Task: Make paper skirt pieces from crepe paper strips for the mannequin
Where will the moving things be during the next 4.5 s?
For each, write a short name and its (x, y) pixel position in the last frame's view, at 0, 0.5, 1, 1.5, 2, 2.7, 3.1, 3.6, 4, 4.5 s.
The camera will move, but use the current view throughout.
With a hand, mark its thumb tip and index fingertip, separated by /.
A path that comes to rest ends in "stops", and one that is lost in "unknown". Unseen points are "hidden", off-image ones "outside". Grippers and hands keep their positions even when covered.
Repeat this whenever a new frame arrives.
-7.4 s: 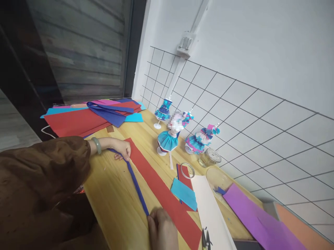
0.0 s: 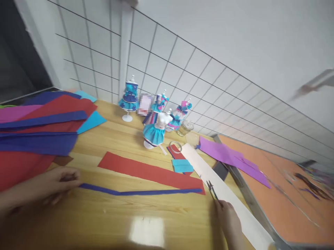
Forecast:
narrow dark blue paper strip: (137, 193) (145, 195) stops
white tape roll: (175, 147) (175, 147) (175, 147) (174, 146) (180, 148) (138, 171) (137, 177) (143, 185) (151, 190) (185, 189)
left hand: (82, 182)/(73, 188) (91, 167)/(88, 171) (130, 183)/(137, 169) (127, 190)/(136, 169) (128, 178)/(134, 164) (126, 174)/(128, 177) (129, 190)/(130, 193) (124, 194)/(126, 189) (119, 171)/(123, 170) (117, 166)/(115, 169)
right hand: (216, 200)/(215, 203) (167, 195)/(165, 192) (181, 179)/(177, 179) (176, 152)/(174, 154) (176, 154)/(174, 156) (141, 189)/(132, 182) (130, 190)/(131, 176) (131, 191)/(127, 177) (137, 185)/(136, 186) (172, 180)/(172, 190)

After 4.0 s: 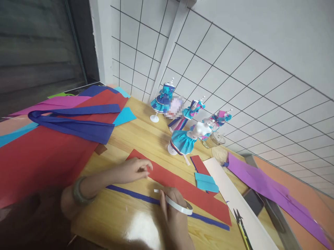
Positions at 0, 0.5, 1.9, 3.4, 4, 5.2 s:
wide red crepe paper strip: (177, 185) (175, 183) (179, 187) (186, 192) stops
white tape roll: (178, 204) (211, 213) (271, 245) (174, 193) (173, 193) (169, 208)
left hand: (147, 173)/(150, 172) (144, 166)/(141, 168) (145, 172)/(141, 173) (151, 184)/(149, 183) (142, 176)/(140, 179) (125, 179)/(124, 182)
right hand: (164, 193)/(161, 193) (196, 197)/(194, 207) (244, 220)/(247, 218) (159, 184)/(155, 187) (159, 184)/(159, 179) (154, 195)/(152, 199)

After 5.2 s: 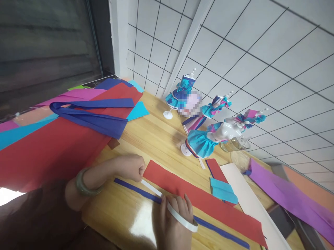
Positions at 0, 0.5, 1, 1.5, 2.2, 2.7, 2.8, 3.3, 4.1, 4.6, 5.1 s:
white tape roll: (183, 217) (183, 203) (182, 200) (182, 200) (182, 199) (181, 200) (180, 200) (180, 199) (179, 197) (180, 200) (181, 205)
left hand: (137, 177)/(136, 180) (139, 173)/(136, 172) (139, 173)/(136, 170) (139, 173)/(136, 173) (138, 173)/(136, 173) (139, 172)/(137, 174) (139, 172)/(137, 174) (139, 173)/(137, 175) (146, 166)/(145, 167) (162, 183)/(163, 187) (161, 183)/(166, 184)
right hand: (166, 198)/(163, 202) (169, 189)/(168, 194) (168, 187)/(168, 192) (169, 187)/(168, 193) (168, 187)/(167, 193) (168, 187)/(167, 193) (168, 186)/(167, 192) (168, 187)/(167, 191) (170, 187)/(168, 191) (169, 189)/(167, 193) (167, 190)/(168, 194)

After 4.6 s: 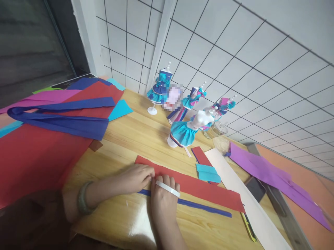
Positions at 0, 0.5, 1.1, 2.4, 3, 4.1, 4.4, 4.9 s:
white tape roll: (168, 189) (169, 193) (180, 194) (188, 192) (188, 192) (191, 190) stops
left hand: (150, 176)/(151, 180) (149, 177)/(155, 177) (150, 175)/(157, 173) (152, 184)/(159, 183) (153, 188)/(158, 186) (154, 188)/(155, 188) (154, 192)/(157, 186) (168, 194)/(170, 193)
right hand: (157, 181)/(156, 185) (155, 182)/(156, 186) (168, 186)/(165, 183) (176, 186)/(175, 186) (176, 186)/(175, 186) (181, 188)/(178, 186) (182, 189)/(179, 187) (182, 191)/(179, 187)

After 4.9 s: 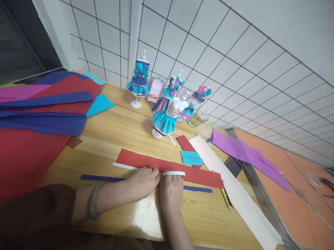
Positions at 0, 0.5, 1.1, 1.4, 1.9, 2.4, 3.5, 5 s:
white tape roll: (174, 174) (177, 178) (177, 178) (178, 179) (181, 176) (181, 179) (187, 179) (187, 175)
left hand: (153, 181)/(155, 179) (153, 180)/(159, 178) (153, 180)/(158, 179) (153, 179)/(161, 176) (153, 179)/(160, 176) (154, 180)/(161, 178) (154, 179)/(162, 178) (155, 179)/(166, 177)
right hand: (166, 176)/(164, 173) (166, 176)/(170, 163) (165, 177)/(177, 164) (168, 176)/(180, 164) (171, 176)/(182, 165) (168, 177)/(187, 168) (175, 177)/(175, 173) (178, 176)/(176, 175)

